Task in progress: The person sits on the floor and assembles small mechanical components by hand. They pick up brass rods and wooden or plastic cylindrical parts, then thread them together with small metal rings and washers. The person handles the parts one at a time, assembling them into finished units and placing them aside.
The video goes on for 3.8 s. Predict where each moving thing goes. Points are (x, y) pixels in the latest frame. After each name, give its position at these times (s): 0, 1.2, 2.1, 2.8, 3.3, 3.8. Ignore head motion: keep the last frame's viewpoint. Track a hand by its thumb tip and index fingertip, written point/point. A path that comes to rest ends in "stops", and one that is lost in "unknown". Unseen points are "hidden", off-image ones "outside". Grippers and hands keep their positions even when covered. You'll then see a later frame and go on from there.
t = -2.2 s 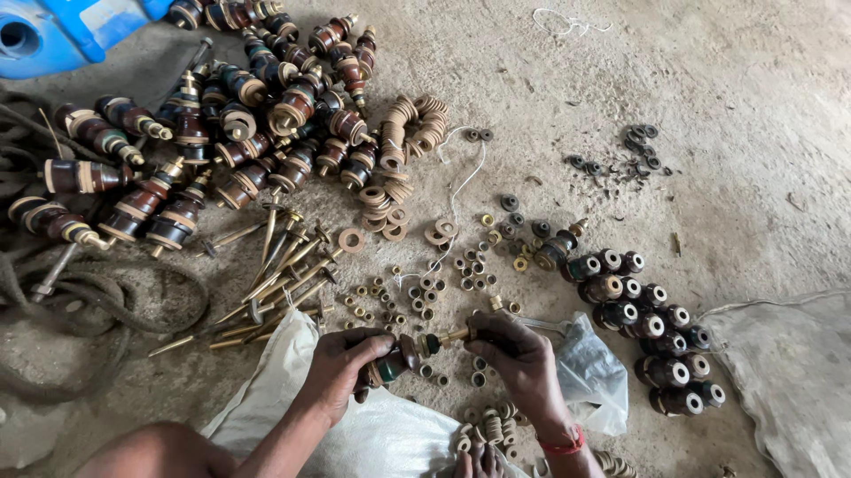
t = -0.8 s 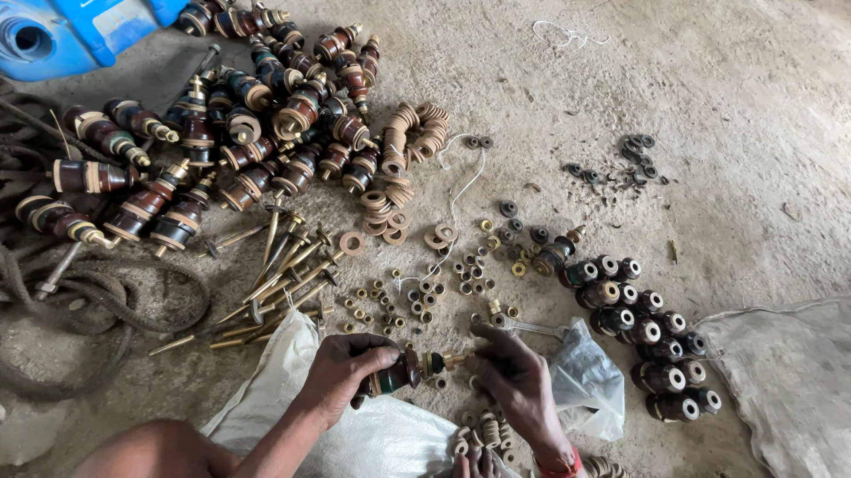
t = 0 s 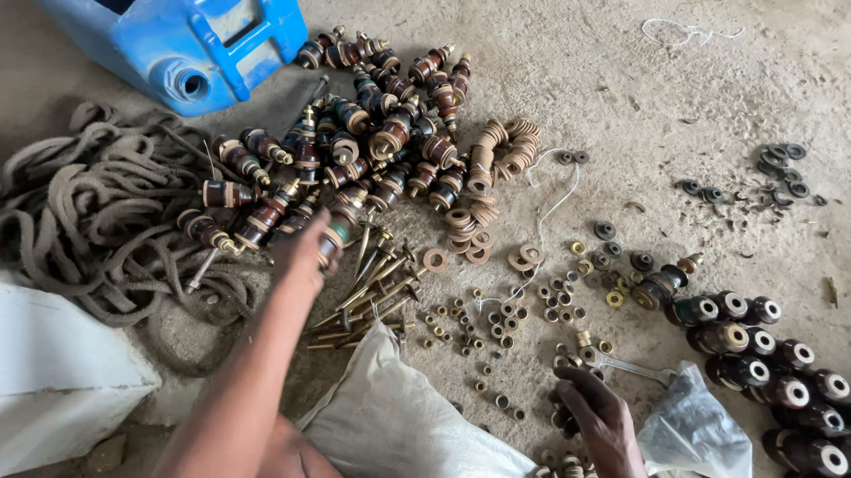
assembled brown bushing with green neck: (338, 231) (241, 169) stops
brass rod with flange: hidden (565, 404) (459, 305) (501, 352) (516, 388) (531, 421)
small dark sealing ring: hidden hidden (588, 301) (578, 328) hidden hidden
left hand: (326, 217)/(324, 230) (520, 430)/(504, 409) (435, 320)/(441, 334) (481, 355)/(473, 374) (522, 398)/(508, 401) (492, 412)/(489, 410)
right hand: (566, 384)/(558, 370) (547, 412)/(532, 399) (578, 308)/(578, 299) (581, 350)/(579, 320) outside outside

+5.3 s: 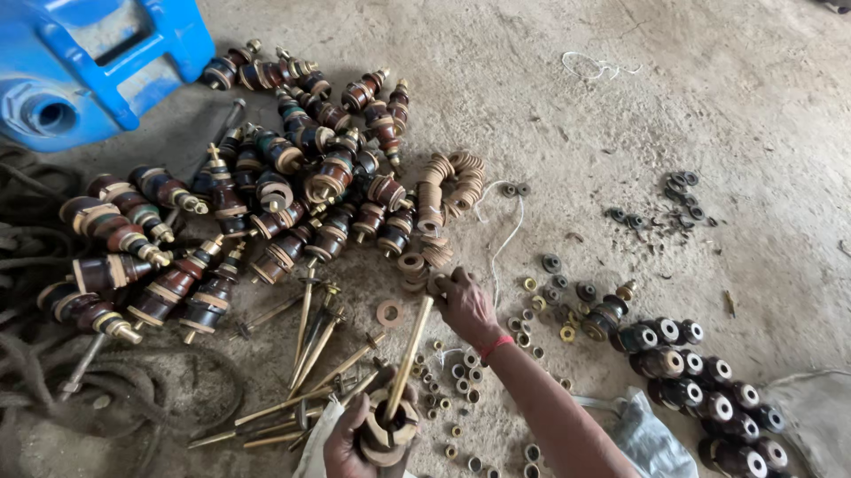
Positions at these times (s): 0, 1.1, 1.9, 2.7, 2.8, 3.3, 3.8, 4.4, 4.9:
brass rod with flange: (407, 361) outside (544, 473) (540, 473) (542, 474) outside outside outside outside
dark brown ceramic insulator body: (386, 428) outside outside outside outside outside outside outside outside
large tan cork washer: (437, 283) outside hidden hidden hidden hidden hidden hidden hidden
left hand: (359, 395)/(394, 372) outside/(491, 477) outside/(494, 474) outside outside outside outside outside outside
right hand: (440, 296)/(440, 286) outside/(715, 431) outside/(510, 462) outside/(568, 472) outside outside/(580, 467) outside outside outside

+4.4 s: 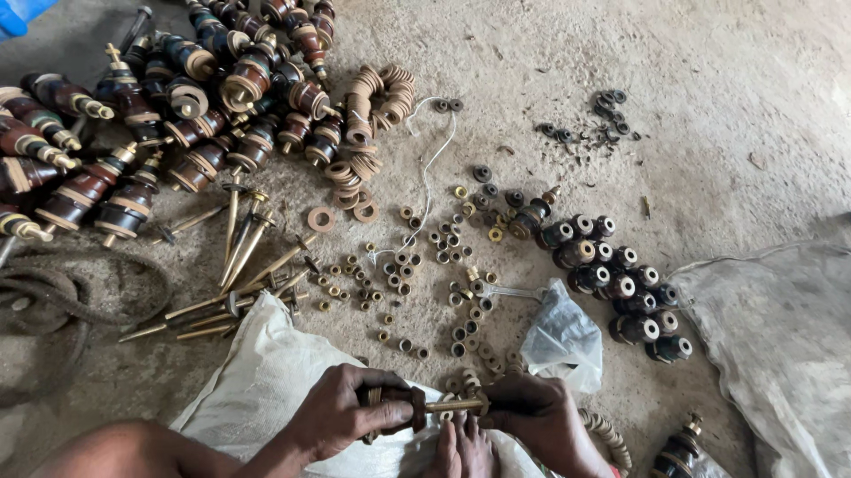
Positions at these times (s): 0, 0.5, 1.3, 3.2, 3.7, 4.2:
brass rod with flange: (441, 406) (440, 361) (417, 295) hidden hidden hidden
dark brown ceramic insulator body: (396, 408) (399, 371) (384, 325) hidden hidden hidden
small tan washer: (481, 404) (468, 352) (403, 306) hidden hidden hidden
left hand: (407, 413)/(405, 397) (408, 375)/(403, 371) (379, 310)/(381, 312) unknown
right hand: (487, 416)/(485, 394) (470, 349)/(453, 344) (500, 244)/(508, 233) unknown

